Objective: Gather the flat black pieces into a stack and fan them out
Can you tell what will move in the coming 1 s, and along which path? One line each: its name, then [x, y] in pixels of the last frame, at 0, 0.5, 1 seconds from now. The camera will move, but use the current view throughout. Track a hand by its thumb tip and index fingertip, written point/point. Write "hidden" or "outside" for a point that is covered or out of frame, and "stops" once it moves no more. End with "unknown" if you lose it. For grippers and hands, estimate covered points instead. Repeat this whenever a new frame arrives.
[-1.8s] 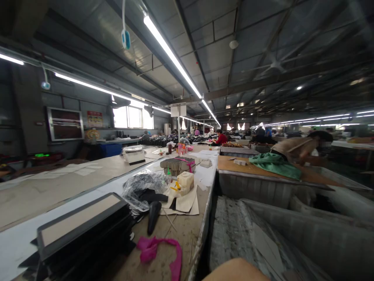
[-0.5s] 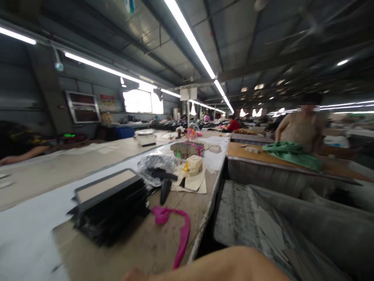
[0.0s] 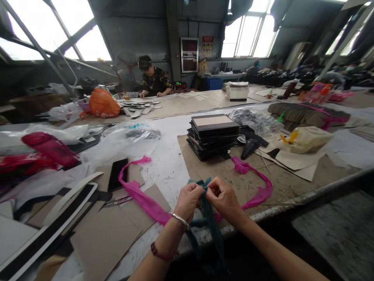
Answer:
teal fabric strip: [207, 212] [206, 213] [204, 205]
left hand: [204, 190]/[200, 193] [200, 189]/[198, 193] [191, 187]/[189, 191]
right hand: [210, 189]/[210, 191] [207, 188]/[206, 191] [223, 162]/[224, 165]

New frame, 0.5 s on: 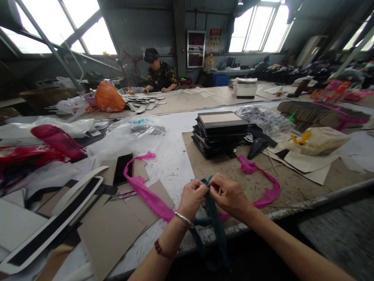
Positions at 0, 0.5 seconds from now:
teal fabric strip: [212, 212] [209, 205]
left hand: [206, 188]/[204, 192] [196, 186]/[194, 189]
right hand: [212, 187]/[211, 190] [231, 162]/[231, 164]

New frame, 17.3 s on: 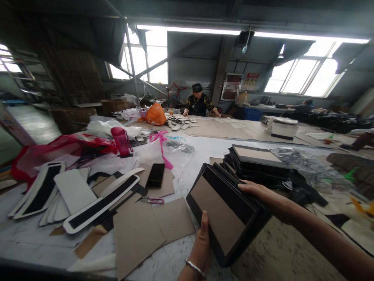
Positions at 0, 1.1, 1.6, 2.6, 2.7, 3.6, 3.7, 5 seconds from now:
stack of flat black panels: [225, 212] [213, 209] [226, 205] [230, 205] [231, 206] [234, 208] [234, 208] hidden
right hand: [239, 184]/[235, 181] [237, 195]/[228, 187] [248, 200]/[231, 193] [253, 205]/[237, 198] [254, 205]/[238, 198] [258, 205]/[245, 193] [258, 205]/[244, 193] unknown

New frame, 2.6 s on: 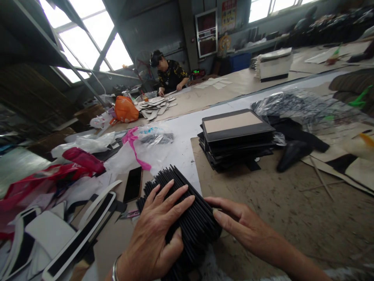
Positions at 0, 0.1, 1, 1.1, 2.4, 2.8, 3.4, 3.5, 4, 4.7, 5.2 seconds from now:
stack of flat black panels: [186, 219] [187, 218] [191, 221] [191, 221] hidden [169, 211] [177, 224] [179, 222] [192, 216] [199, 212] [191, 222]
single black panel with tan face: [236, 124] [236, 124] [236, 124] [236, 124] [236, 124] [230, 126] [226, 104] [196, 116] [225, 190] [219, 189] [220, 176]
right hand: [213, 212]/[202, 198] [215, 210]/[203, 198] [224, 204]/[208, 190] [223, 205]/[208, 191] unknown

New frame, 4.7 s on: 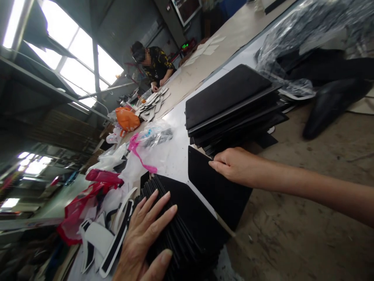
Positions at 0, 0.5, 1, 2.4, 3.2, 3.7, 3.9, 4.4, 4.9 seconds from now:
stack of flat black panels: [180, 230] [173, 243] [174, 243] [178, 255] [187, 225] [180, 222] [177, 224] [154, 247] [136, 250]
single black panel with tan face: [217, 186] [208, 176] [191, 160] [211, 179] [221, 164] [217, 168] [221, 170] [196, 216] [153, 212]
left hand: [169, 244]/[177, 207] [167, 247]/[172, 211] [164, 254]/[170, 214] [162, 258]/[170, 217] [159, 259]/[168, 221] [156, 266]/[164, 226] [156, 265]/[165, 225] [160, 268]/[164, 226] [153, 277]/[156, 229]

